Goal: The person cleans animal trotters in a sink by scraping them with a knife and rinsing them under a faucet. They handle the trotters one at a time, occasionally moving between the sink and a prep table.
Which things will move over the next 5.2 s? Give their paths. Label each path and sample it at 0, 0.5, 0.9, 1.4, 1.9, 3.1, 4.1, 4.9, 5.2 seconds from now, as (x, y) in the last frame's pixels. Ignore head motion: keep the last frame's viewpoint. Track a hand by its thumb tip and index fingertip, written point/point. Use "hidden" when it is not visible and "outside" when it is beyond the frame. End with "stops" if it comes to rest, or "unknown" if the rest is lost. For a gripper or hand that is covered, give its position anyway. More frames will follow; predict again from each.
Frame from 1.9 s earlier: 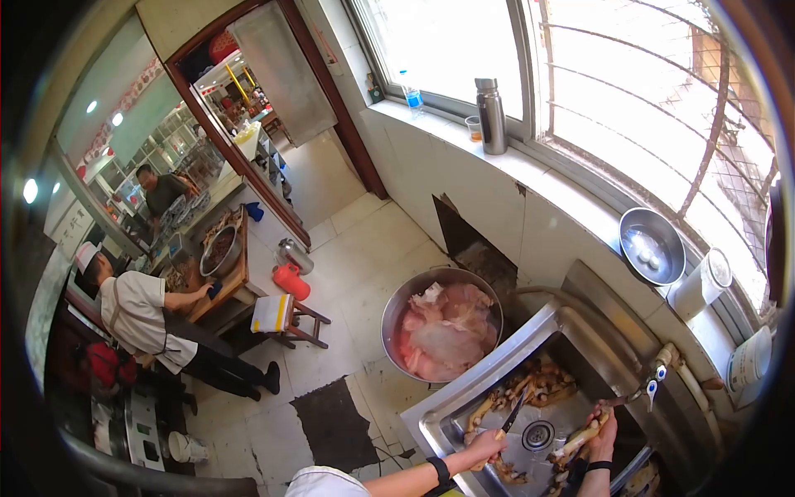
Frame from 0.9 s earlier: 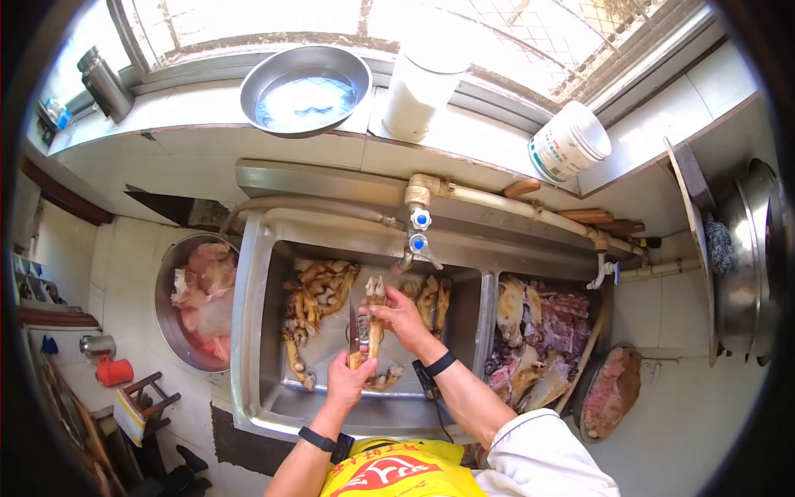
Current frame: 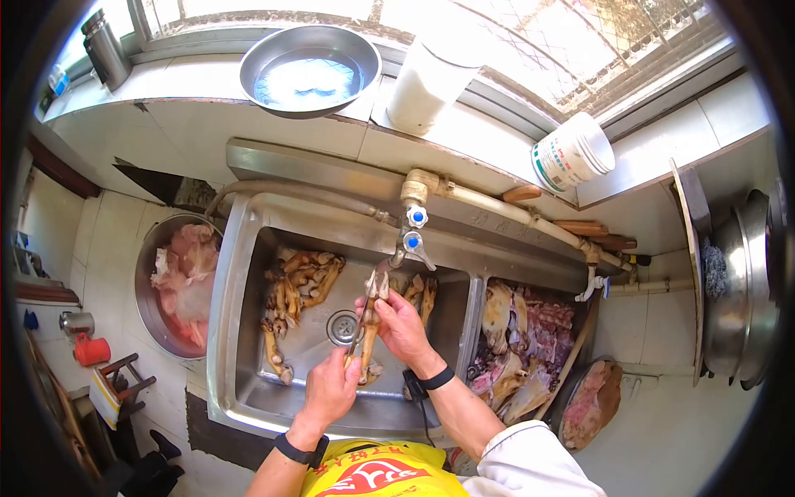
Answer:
wooden-handled knife: (356, 334) (357, 336) (322, 332) (332, 334) (390, 280) hidden (250, 420) hidden hidden
animal trotter: (371, 323) (374, 324) (379, 331) (444, 270) (424, 268) hidden hidden (299, 456) (282, 455)
left hand: (358, 361)/(350, 351) (358, 367)/(349, 355) (335, 366)/(330, 363) (347, 339)/(346, 338) (398, 275)/(405, 269) unknown
right hand: (379, 302)/(367, 290) (384, 308)/(371, 294) (374, 337)/(365, 308) (434, 272)/(445, 256) (432, 280)/(435, 264) unknown

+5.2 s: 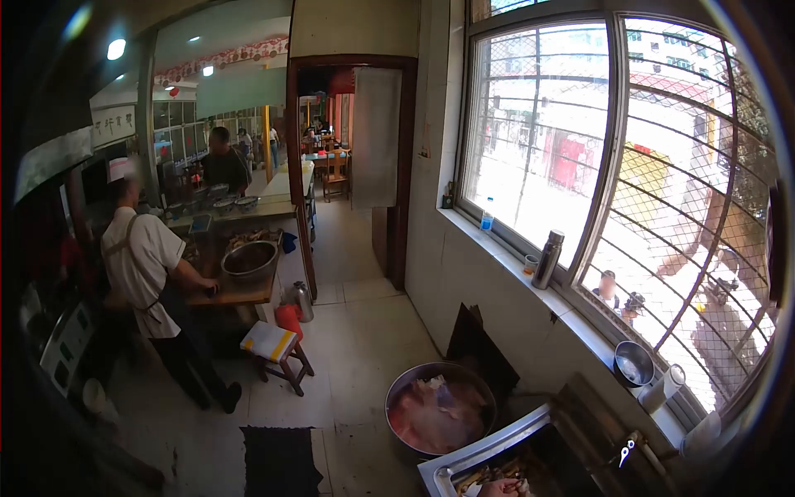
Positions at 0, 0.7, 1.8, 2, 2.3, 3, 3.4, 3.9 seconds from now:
wooden-handled knife: hidden (314, 466) (467, 466) (471, 470) (341, 452) (379, 456) (425, 448) (469, 444)
animal trotter: (523, 488) hidden outside outside (508, 491) (450, 488) (444, 491) (492, 495)
left hand: (518, 490)/(521, 486) (300, 488)/(297, 485) (470, 494)/(477, 470) outside/(478, 482) (355, 457)/(360, 457) (398, 471)/(402, 456) (433, 476)/(428, 458) (481, 474)/(482, 457)
right hand: outside/(515, 495) outside/(567, 492) outside outside outside/(495, 489) (439, 488)/(438, 481) (431, 487)/(431, 482) (500, 479)/(485, 482)

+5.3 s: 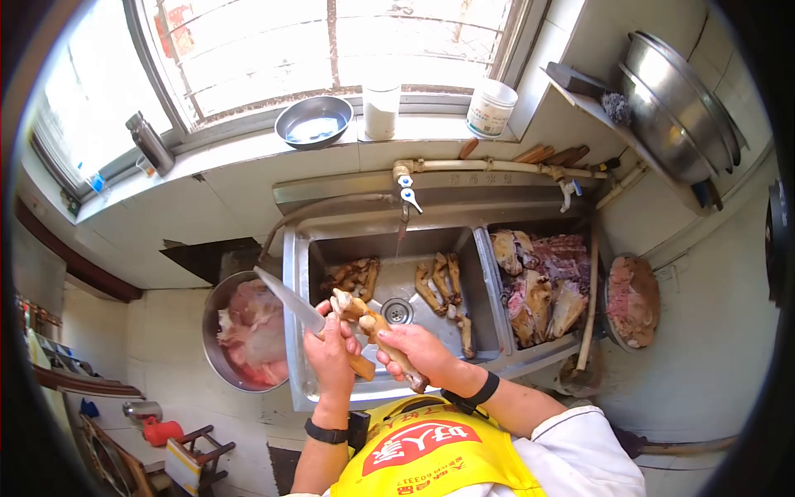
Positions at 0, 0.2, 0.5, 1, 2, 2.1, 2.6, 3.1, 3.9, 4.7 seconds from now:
wooden-handled knife: (311, 319) (317, 321) (324, 318) (350, 313) (371, 294) (373, 294) (337, 288) (386, 297) (388, 300) (401, 304)
animal trotter: (379, 335) (377, 327) (364, 318) (374, 311) (394, 302) (396, 304) (394, 304) (405, 309) (410, 306) (416, 310)
left hand: (331, 316)/(330, 308) (329, 319)/(330, 318) (326, 318)/(334, 328) (351, 308)/(361, 317) (380, 297)/(382, 307) (380, 300)/(377, 307) (344, 299)/(342, 306) (384, 313)/(377, 316) (390, 316)/(388, 328) (396, 320)/(388, 323)
right hand: (382, 332)/(375, 343) (382, 325)/(371, 336) (372, 312)/(359, 327) (378, 304)/(372, 322) (396, 303)/(396, 321) (397, 305)/(398, 322) (399, 300)/(393, 316) (412, 302)/(401, 321) (413, 304)/(417, 322) (419, 315)/(426, 328)

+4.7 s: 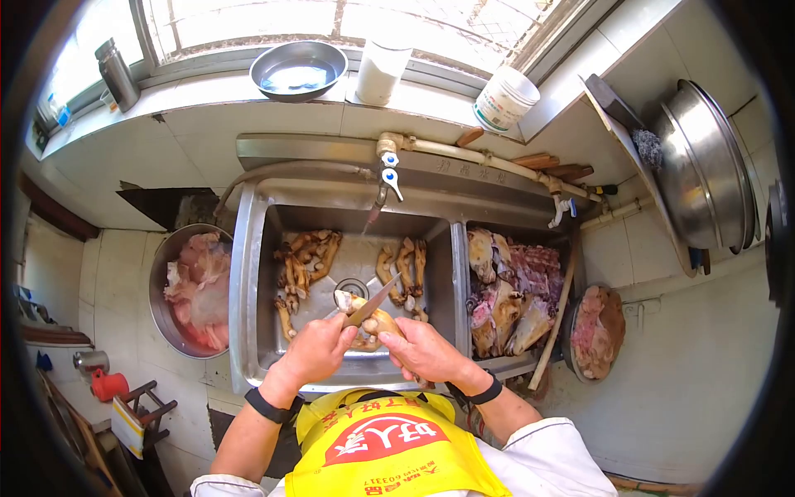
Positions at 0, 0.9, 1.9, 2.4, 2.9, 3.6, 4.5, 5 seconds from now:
wooden-handled knife: (363, 312) (363, 302) (362, 305) (351, 305) (352, 306) (355, 315) (356, 301) (337, 288)
animal trotter: (380, 326) (384, 322) (380, 331) (377, 330) (373, 327) (372, 334) (374, 315) (394, 288)
left hand: (355, 331)/(344, 330) (357, 318)/(350, 324) (354, 325)/(342, 329) (347, 323)/(344, 345) (346, 323)/(336, 325) (345, 330)/(345, 348) (358, 315)/(361, 324) (340, 291)/(351, 311)
right hand: (382, 334)/(388, 346) (389, 323)/(389, 341) (393, 326)/(377, 349) (388, 320)/(370, 346) (387, 321)/(369, 346) (379, 322)/(364, 347) (383, 316)/(367, 335) (401, 296)/(392, 311)

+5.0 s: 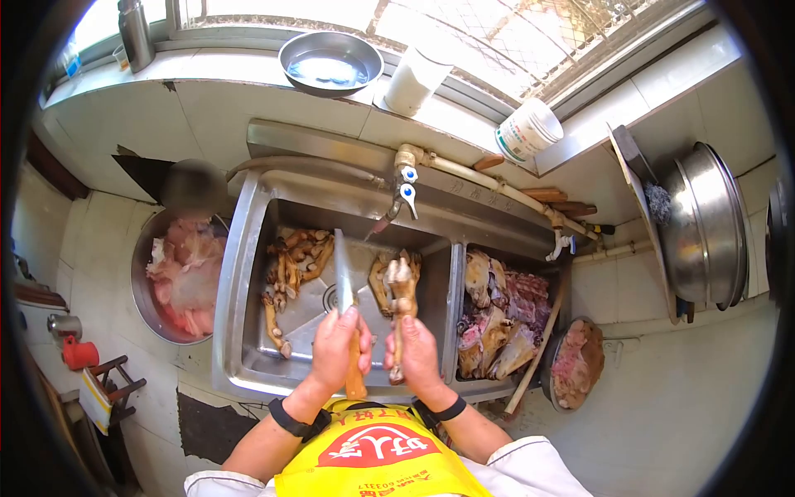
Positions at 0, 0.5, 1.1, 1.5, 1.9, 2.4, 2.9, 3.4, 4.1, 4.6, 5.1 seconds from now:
wooden-handled knife: (347, 304) (341, 286) (387, 252) (358, 269) (332, 272) (352, 257) (361, 259) (361, 249) (349, 248) (362, 247) (335, 249)
animal trotter: (401, 308) (411, 197) (409, 198) (419, 262) (369, 253) (374, 249) (370, 246) (368, 258) stops
left hand: (350, 308)/(358, 329) (351, 280)/(351, 283) (382, 236)/(385, 237) (366, 266)/(369, 271) (340, 279)/(341, 287) (351, 271)/(352, 285) (358, 271)/(352, 278) (358, 260)/(350, 265) (351, 257)/(344, 262) (354, 257)/(346, 261) (341, 259)/(334, 265)
right hand: (408, 318)/(395, 331) (407, 222)/(419, 214) (421, 208)/(419, 191) (413, 273)/(415, 273) (376, 242)/(363, 259) (381, 234)/(367, 254) (378, 234)/(367, 254) (375, 247)/(367, 267) (373, 260)/(377, 270) (370, 263)/(372, 269) (375, 266)/(378, 270)

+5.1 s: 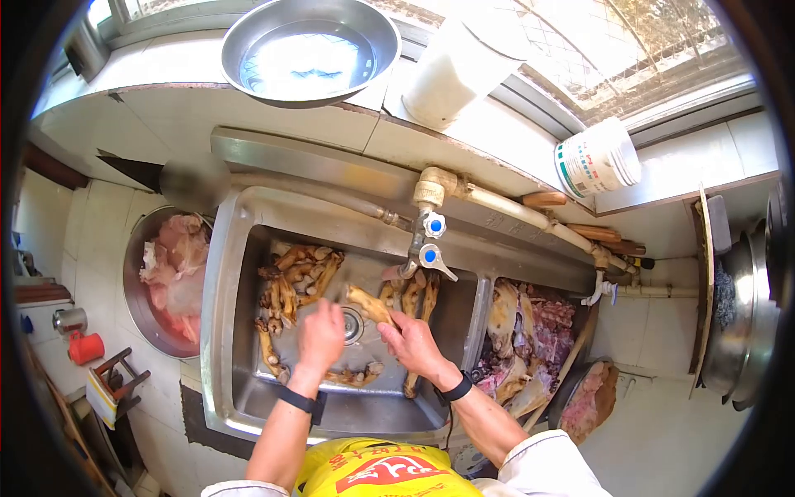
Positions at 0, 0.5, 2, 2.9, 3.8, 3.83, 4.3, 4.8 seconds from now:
wooden-handled knife: (332, 296) (327, 296) (355, 297) (357, 293) (360, 329) (361, 329) (362, 328) (359, 336)
animal trotter: (373, 307) (375, 308) (377, 307) (387, 300) (391, 306) (391, 306) (382, 300) (392, 306)
left hand: (339, 311)/(331, 314) (344, 298)/(343, 292) (359, 316)/(362, 327) (358, 317)/(345, 318) (363, 350)/(356, 362) (364, 350)/(356, 362) (370, 338)/(375, 346) (366, 332)/(368, 343)
right hand: (380, 328)/(384, 328) (387, 306)/(370, 319) (378, 300)/(370, 308) (380, 310)/(382, 309) (390, 319)/(394, 307) (390, 319)/(393, 307) (387, 315)/(387, 302) (402, 312)/(397, 300)

